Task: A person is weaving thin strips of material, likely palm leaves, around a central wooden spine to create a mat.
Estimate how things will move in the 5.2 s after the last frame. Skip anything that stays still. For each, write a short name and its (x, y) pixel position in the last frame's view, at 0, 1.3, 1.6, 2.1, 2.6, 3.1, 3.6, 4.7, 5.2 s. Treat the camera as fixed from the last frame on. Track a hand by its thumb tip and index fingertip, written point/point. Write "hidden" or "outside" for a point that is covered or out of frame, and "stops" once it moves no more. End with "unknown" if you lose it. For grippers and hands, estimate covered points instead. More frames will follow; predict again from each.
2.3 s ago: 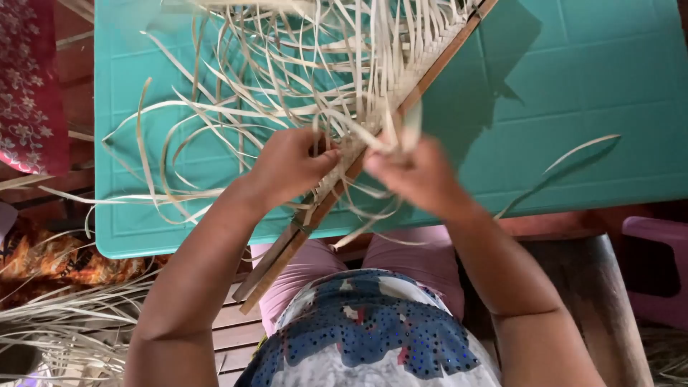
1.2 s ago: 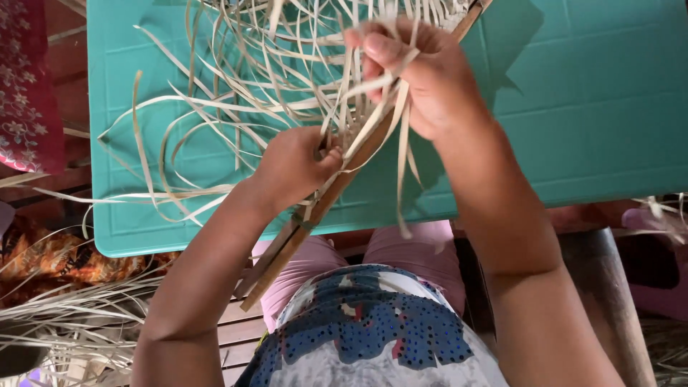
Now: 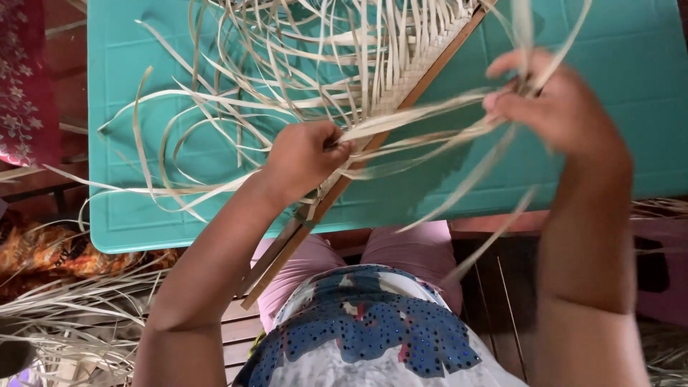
woven palm-strip mat on wooden spine: (373, 113) (378, 92) (383, 92) (382, 88) (385, 87) (389, 101) (379, 96) (375, 96) (376, 104)
left hand: (350, 144)/(328, 156) (353, 153)/(328, 136) (354, 152)/(329, 134) (350, 151)/(332, 132) (351, 174)/(362, 166) (345, 143)/(341, 149) (257, 166)/(269, 166) (313, 153)/(318, 152) (317, 149)/(324, 153)
right hand: (491, 102)/(489, 78) (367, 130)/(362, 129) (364, 136)/(358, 132) (359, 140)/(368, 136) (333, 131)/(356, 142) (201, 227)/(204, 238) (341, 142)/(343, 135) (319, 138)/(328, 129) (323, 173)/(323, 169)

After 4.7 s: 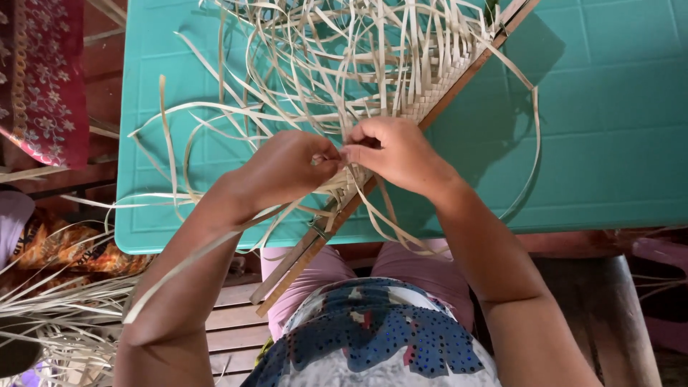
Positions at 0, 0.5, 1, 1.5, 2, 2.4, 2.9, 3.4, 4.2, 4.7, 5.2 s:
woven palm-strip mat on wooden spine: (398, 113) (399, 121) (395, 123) (395, 129) (391, 136) (397, 117) (401, 126) (400, 130) (400, 126) (403, 119) (416, 107)
left hand: (335, 165)/(339, 164) (339, 161)/(345, 165) (343, 162)/(344, 165) (343, 159)/(345, 160) (341, 164)/(341, 173) (352, 164)/(345, 166) (358, 169)/(344, 171) (354, 161)/(340, 170) (358, 154)/(340, 173) (360, 165)/(337, 168) (359, 157)/(340, 172)
right hand: (341, 151)/(350, 143) (345, 186)/(345, 182) (446, 225)/(426, 216) (356, 185)/(372, 189) (380, 68)/(398, 67) (363, 160)/(359, 152) (360, 137)/(368, 129) (360, 180)/(357, 175) (365, 189)/(368, 186) (394, 112)/(385, 114) (367, 146)/(364, 145)

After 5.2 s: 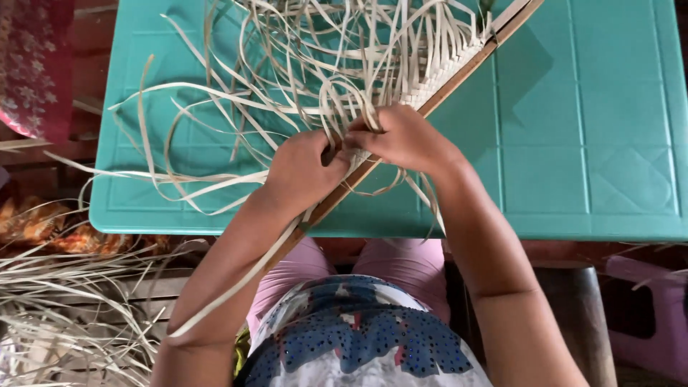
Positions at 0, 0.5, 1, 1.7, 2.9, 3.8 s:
woven palm-strip mat on wooden spine: (400, 105) (389, 107) (377, 114) (376, 116) (392, 102) (384, 112)
left hand: (340, 151)/(320, 164) (346, 149)/(317, 162) (333, 140)/(326, 148) (344, 135)/(329, 151) (350, 139)/(336, 149) (357, 134)/(343, 145)
right hand: (348, 141)/(346, 139) (347, 138)/(355, 138) (331, 177)/(332, 167) (344, 164)/(353, 159) (360, 129)/(358, 125) (460, 117)/(468, 80)

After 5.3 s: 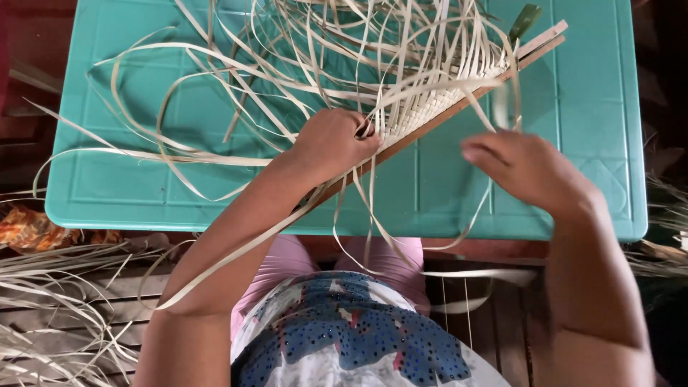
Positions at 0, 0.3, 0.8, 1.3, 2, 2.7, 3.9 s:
woven palm-strip mat on wooden spine: (403, 118) (404, 118) (400, 117) (399, 115) (396, 118) (396, 120) (424, 116)
left hand: (378, 136)/(346, 148) (372, 143)/(350, 157) (371, 142)/(346, 155) (374, 149)/(363, 114) (375, 135)/(359, 117) (375, 145)/(346, 155) (357, 140)/(352, 133)
right hand: (468, 153)/(461, 145) (344, 71)/(354, 58) (404, 119)/(395, 123) (383, 141)/(385, 132) (381, 140)/(387, 135) (380, 136)/(384, 136) (45, 59)/(29, 66)

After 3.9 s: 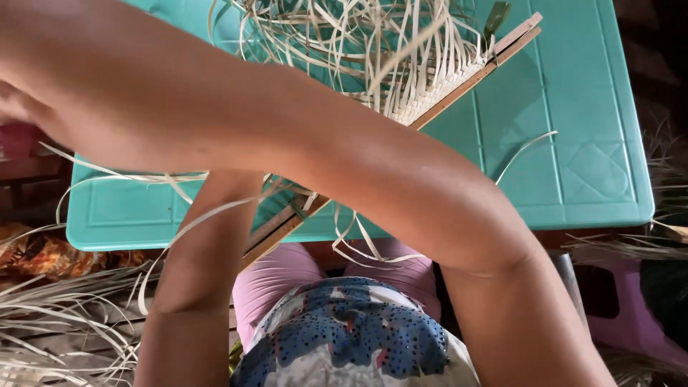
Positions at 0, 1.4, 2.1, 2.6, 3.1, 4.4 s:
woven palm-strip mat on wooden spine: (392, 111) (395, 115) (390, 115) (389, 120) (389, 118) (385, 128)
left hand: (343, 142)/(338, 136) (343, 189)/(345, 168) (335, 142)/(330, 147) (337, 145)/(331, 153) (335, 145)/(333, 152) (327, 144)/(328, 158)
right hand: (46, 88)/(30, 93) (347, 144)/(348, 136) (351, 139)/(352, 134) (372, 139)/(372, 134) (359, 142)/(362, 134) (352, 66)/(360, 80)

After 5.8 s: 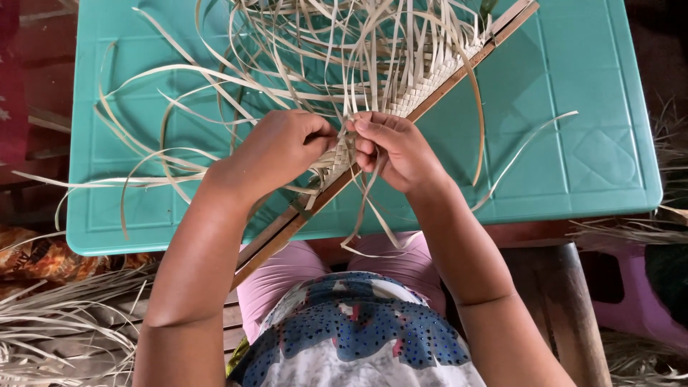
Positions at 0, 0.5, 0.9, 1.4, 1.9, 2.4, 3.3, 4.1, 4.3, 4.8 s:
left hand: (332, 137)/(331, 143) (330, 135)/(331, 143) (333, 135)/(333, 145) (332, 136)/(330, 146) (337, 133)/(330, 149) (346, 133)/(327, 149) (336, 135)/(323, 145) (354, 132)/(342, 147) (349, 129)/(334, 142) (354, 134)/(341, 147)
right hand: (359, 124)/(349, 127) (357, 134)/(351, 122) (344, 129)/(347, 121) (340, 168)/(340, 168) (358, 155)/(352, 146) (347, 165)/(352, 165) (372, 100)/(366, 108) (351, 170)/(358, 167) (363, 155)/(372, 151) (352, 167)/(361, 178)

